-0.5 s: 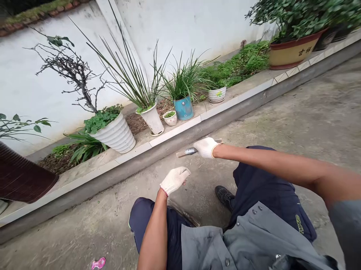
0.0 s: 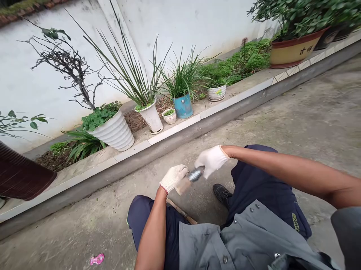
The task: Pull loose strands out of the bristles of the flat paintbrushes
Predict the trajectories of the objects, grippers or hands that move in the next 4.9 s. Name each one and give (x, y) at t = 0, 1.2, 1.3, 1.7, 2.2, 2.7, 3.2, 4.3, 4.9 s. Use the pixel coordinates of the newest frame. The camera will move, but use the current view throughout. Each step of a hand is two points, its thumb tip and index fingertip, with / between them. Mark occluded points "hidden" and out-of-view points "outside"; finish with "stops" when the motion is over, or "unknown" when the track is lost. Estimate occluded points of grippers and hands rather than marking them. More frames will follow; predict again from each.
wooden stick with thick wire coil: (197, 173) (194, 151) (198, 162) (198, 164) (199, 168) (188, 151) (203, 179) (201, 178) (185, 136)
left hand: (187, 171)/(186, 176) (189, 173)/(189, 180) (187, 172)/(187, 179) (188, 172)/(189, 179) (184, 171)/(184, 179) (189, 171)/(188, 180) (187, 172)/(187, 180) (187, 169)/(186, 177) (182, 151)/(182, 154)
right hand: (206, 178)/(206, 173) (202, 157)/(200, 154) (209, 165)/(205, 162) unknown

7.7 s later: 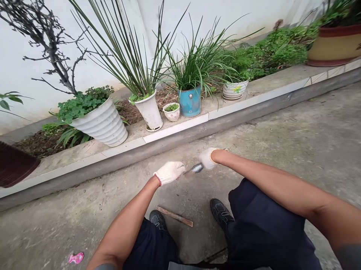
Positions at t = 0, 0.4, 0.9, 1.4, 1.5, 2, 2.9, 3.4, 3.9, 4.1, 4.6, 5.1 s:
wooden stick with thick wire coil: (199, 167) (191, 161) (197, 158) (192, 165) (189, 152) (191, 156) (195, 161) (188, 160) (194, 166) (190, 175) (192, 142) (188, 163)
right hand: (209, 168)/(208, 167) (195, 170)/(196, 167) (206, 162)/(205, 161) (195, 176)/(194, 174) (189, 163)/(190, 161) unknown

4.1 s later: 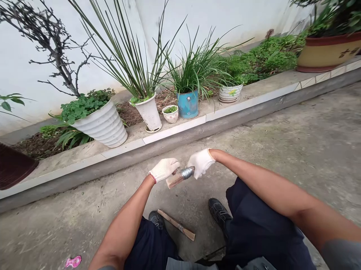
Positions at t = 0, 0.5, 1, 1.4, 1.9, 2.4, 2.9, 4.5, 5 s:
wooden stick with thick wire coil: (188, 173) (190, 142) (187, 161) (189, 136) (191, 169) (191, 149) (196, 164) (190, 145) (184, 154)
left hand: (180, 165)/(176, 172) (184, 165)/(183, 173) (181, 163)/(178, 169) (184, 164)/(182, 171) (180, 163)/(179, 168) (181, 162)/(182, 167) (177, 160)/(179, 163) (183, 166)/(183, 170) (181, 163)/(181, 167)
right hand: (197, 179)/(197, 175) (195, 148)/(195, 147) (192, 172)/(191, 168) (187, 145)/(190, 144) (197, 176)/(198, 172) (194, 154)/(196, 151) (204, 171)/(204, 168) (189, 150)/(191, 149) (187, 165)/(188, 162)

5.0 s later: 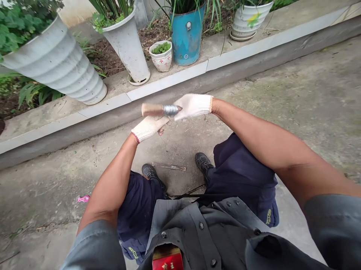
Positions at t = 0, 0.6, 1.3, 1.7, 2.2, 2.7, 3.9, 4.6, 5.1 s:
wooden stick with thick wire coil: (173, 110) (182, 128) (184, 128) (175, 99) (184, 129) (181, 94) (184, 122) (183, 105) (179, 116)
left hand: (169, 121)/(169, 126) (164, 120)/(164, 126) (165, 123)/(163, 130) (172, 122)/(172, 129) (165, 122)/(162, 129) (170, 123)/(170, 130) (168, 125)/(166, 133) (171, 126)/(170, 132) (168, 121)/(167, 128)
right hand: (176, 123)/(177, 120) (191, 130)/(190, 128) (193, 129)/(192, 127) (178, 112)/(180, 109) (194, 136)/(193, 134) (184, 104)/(187, 101) (195, 124)/(192, 122) (191, 111)/(189, 107) (184, 126)/(185, 123)

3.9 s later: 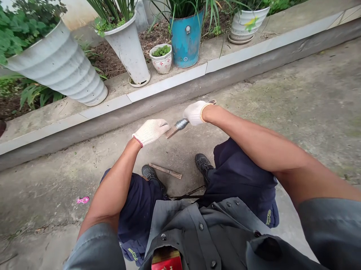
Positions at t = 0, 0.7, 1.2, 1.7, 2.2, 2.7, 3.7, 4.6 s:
wooden stick with thick wire coil: (184, 123) (184, 106) (179, 117) (183, 116) (180, 111) (186, 127) (185, 131) (182, 123)
left hand: (169, 126)/(166, 133) (171, 127)/(170, 133) (168, 122)/(167, 128) (169, 126)/(166, 134) (173, 119)/(175, 127) (171, 129)/(166, 136) (167, 126)/(164, 134) (168, 126)/(165, 133)
right hand: (195, 125)/(192, 123) (191, 112)/(189, 108) (184, 127)/(185, 124) (191, 119)/(189, 117) (182, 128)/(178, 125) (196, 127)/(193, 126) (196, 134)/(193, 132) (194, 124)/(189, 123)

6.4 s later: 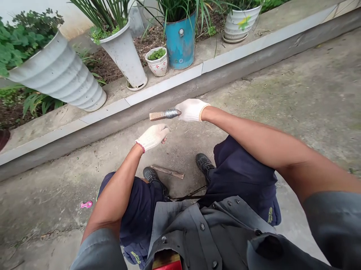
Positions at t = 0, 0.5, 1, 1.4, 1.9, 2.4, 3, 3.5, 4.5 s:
wooden stick with thick wire coil: (174, 113) (179, 124) (178, 119) (179, 108) (176, 127) (173, 109) (180, 124) (175, 122) (181, 129)
left hand: (170, 131)/(167, 137) (168, 135)/(164, 142) (172, 126)/(172, 130) (173, 132)/(171, 138) (163, 127)/(162, 135) (166, 124)/(168, 127) (167, 133)/(165, 139) (169, 128)/(170, 131) (167, 135)/(164, 142)
right hand: (180, 119)/(179, 117) (185, 121)/(185, 120) (183, 129)/(182, 126) (187, 112)/(185, 110) (184, 130)/(184, 129) (177, 118)/(180, 116) (186, 124)/(186, 124) (182, 132)/(184, 129) (191, 129)/(189, 130)

